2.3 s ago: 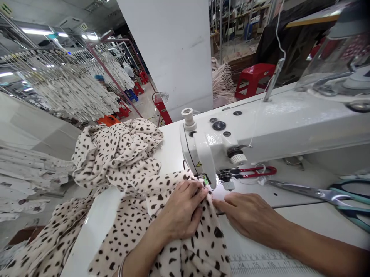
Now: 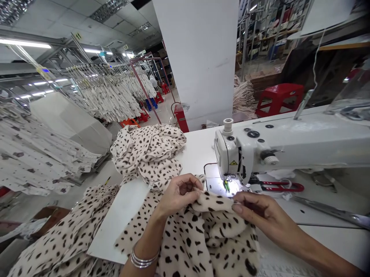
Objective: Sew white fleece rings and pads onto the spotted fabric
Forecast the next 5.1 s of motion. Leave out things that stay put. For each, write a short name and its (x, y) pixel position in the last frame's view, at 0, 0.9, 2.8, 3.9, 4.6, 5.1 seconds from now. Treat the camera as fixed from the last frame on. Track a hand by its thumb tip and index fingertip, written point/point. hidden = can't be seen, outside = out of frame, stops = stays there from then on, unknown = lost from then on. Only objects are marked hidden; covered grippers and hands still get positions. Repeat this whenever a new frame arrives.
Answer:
spotted fleece fabric: (185, 229) (186, 229) (185, 221) (189, 213) (179, 204) (179, 212)
left hand: (202, 193)/(203, 192) (210, 197)/(213, 194) (197, 179)/(194, 184) (219, 189)/(219, 188) (227, 220)/(236, 220) (257, 222)/(254, 217)
right hand: (232, 206)/(233, 215) (238, 220)/(228, 215) unknown

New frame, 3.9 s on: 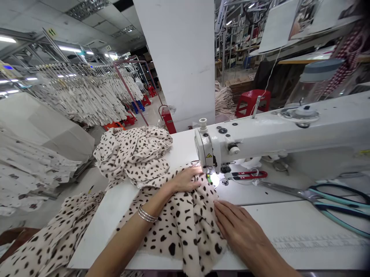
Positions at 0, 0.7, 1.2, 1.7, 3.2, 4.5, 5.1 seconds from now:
spotted fleece fabric: (176, 209) (166, 202) (167, 210) stops
white fleece ring with spotted center: hidden hidden (223, 211) (210, 218) (226, 238) (229, 243) (231, 247)
left hand: (202, 183)/(203, 183) (208, 208)/(215, 207) (230, 204)/(230, 203) (203, 199)/(221, 198) (239, 235)/(236, 228) (245, 263)/(228, 208) (255, 264)/(226, 200)
right hand: (221, 217)/(212, 208) (239, 154)/(247, 155) (236, 206)/(239, 215) unknown

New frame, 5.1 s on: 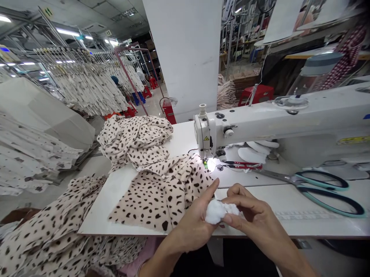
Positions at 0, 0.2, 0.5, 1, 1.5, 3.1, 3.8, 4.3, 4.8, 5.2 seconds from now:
spotted fleece fabric: (165, 189) (165, 189) (165, 189) (165, 189) (165, 189) (169, 200) (171, 193) (162, 182) (166, 188) (163, 186)
white fleece ring with spotted center: (219, 212) (217, 207) (216, 209) (215, 203) (219, 199) (199, 178) (199, 178) (197, 180) (198, 177) (202, 180)
left hand: (237, 221)/(218, 179) (230, 218)/(228, 195) (213, 190)/(223, 198) (215, 189)/(223, 195) (221, 205)/(213, 188) (196, 174)/(200, 166) (202, 173)/(203, 170) (196, 173)/(195, 174) (198, 171)/(197, 172) (202, 172)/(201, 173)
right hand: (221, 211)/(216, 206) (218, 203)/(214, 201) (211, 190)/(217, 199) (209, 182)/(216, 194) (217, 210)/(220, 197) unknown

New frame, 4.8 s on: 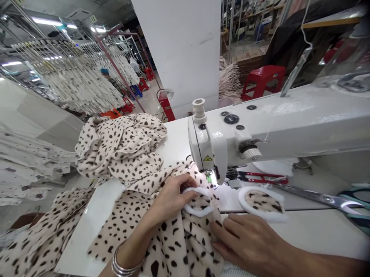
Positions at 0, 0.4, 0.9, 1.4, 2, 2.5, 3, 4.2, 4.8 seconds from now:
spotted fleece fabric: (159, 212) (155, 208) (155, 207) (156, 209) (158, 206) (159, 210) (159, 213) (160, 200) (161, 201)
white fleece ring with spotted center: (198, 202) (205, 203) (204, 207) (205, 206) (210, 208) (207, 205) (204, 202) (206, 189) (205, 188)
red thread snips: (262, 178) (262, 178) (262, 178) (262, 178) (262, 178) hidden hidden (228, 189) (228, 189)
left hand: (198, 192)/(197, 192) (204, 192)/(202, 192) (203, 197)/(201, 196) (202, 195)/(201, 195) (211, 211)/(219, 207) (213, 218)/(216, 206) (212, 214)/(214, 204) (210, 196)/(212, 191) (211, 194)/(212, 190)
right hand: (216, 236)/(211, 229) (214, 242)/(210, 235) (215, 242)/(211, 239) (218, 228)/(211, 219) (218, 210)/(218, 211) unknown

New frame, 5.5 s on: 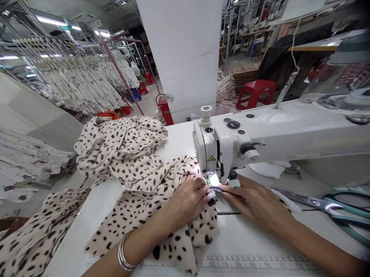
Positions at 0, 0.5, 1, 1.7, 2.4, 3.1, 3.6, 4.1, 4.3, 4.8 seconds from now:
white fleece ring with spotted center: (205, 189) (203, 188) (202, 187) (202, 185) (202, 184) (202, 181) (198, 179) (196, 180) stops
red thread snips: (224, 190) (224, 191) (224, 192) (223, 189) (223, 188) (256, 187) stops
left hand: (209, 196)/(210, 191) (210, 195)/(214, 190) (206, 204)/(215, 195) (201, 204)/(213, 196) (204, 202)/(212, 195) (207, 196)/(211, 191) (209, 196)/(210, 191) (206, 195)/(208, 192) (207, 194)/(208, 192) (207, 192)/(206, 191)
right hand: (227, 191)/(225, 194) (226, 191)/(222, 190) (228, 191)/(222, 189) (224, 187)/(231, 197) (223, 187)/(225, 191) (232, 197)/(219, 191) (226, 221)/(214, 227) (224, 220)/(213, 223) (224, 219)/(212, 221) (222, 217)/(211, 219)

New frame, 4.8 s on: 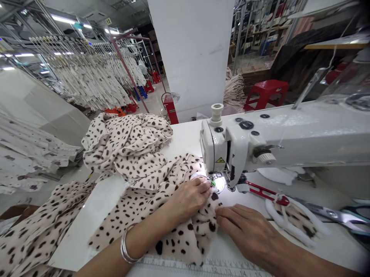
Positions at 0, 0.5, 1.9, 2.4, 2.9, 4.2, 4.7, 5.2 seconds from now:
spotted fleece fabric: (160, 199) (161, 198) (159, 197) (158, 200) (152, 207) (131, 244) (144, 271) (157, 243)
white fleece ring with spotted center: (199, 178) (200, 178) (198, 171) (197, 172) (196, 176) (176, 230) (185, 241) (193, 193)
left hand: (212, 194)/(211, 193) (210, 196)/(212, 190) (208, 183)/(205, 191) (207, 185)/(208, 188) (204, 193)/(210, 190) (160, 229)/(162, 229) (191, 262)/(204, 210) (185, 184)/(195, 177)
right hand: (227, 221)/(215, 222) (227, 219)/(217, 223) (226, 212)/(212, 213) (226, 213)/(212, 214) (223, 217)/(216, 217) (187, 232)/(186, 230) (200, 232)/(191, 247) outside

